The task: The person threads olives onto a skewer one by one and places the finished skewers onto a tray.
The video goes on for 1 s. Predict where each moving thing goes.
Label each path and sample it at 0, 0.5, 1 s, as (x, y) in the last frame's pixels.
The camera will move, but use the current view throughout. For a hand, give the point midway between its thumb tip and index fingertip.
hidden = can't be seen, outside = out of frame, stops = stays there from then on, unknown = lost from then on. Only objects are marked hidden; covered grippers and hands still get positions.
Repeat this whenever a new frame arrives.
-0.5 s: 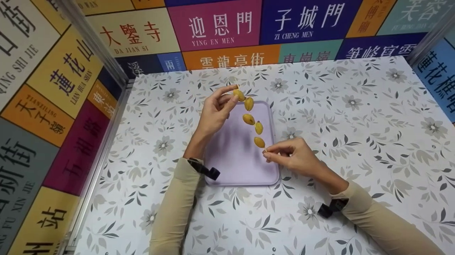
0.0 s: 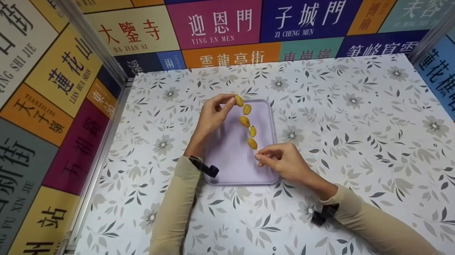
left hand: (240, 95) (215, 99) (215, 104)

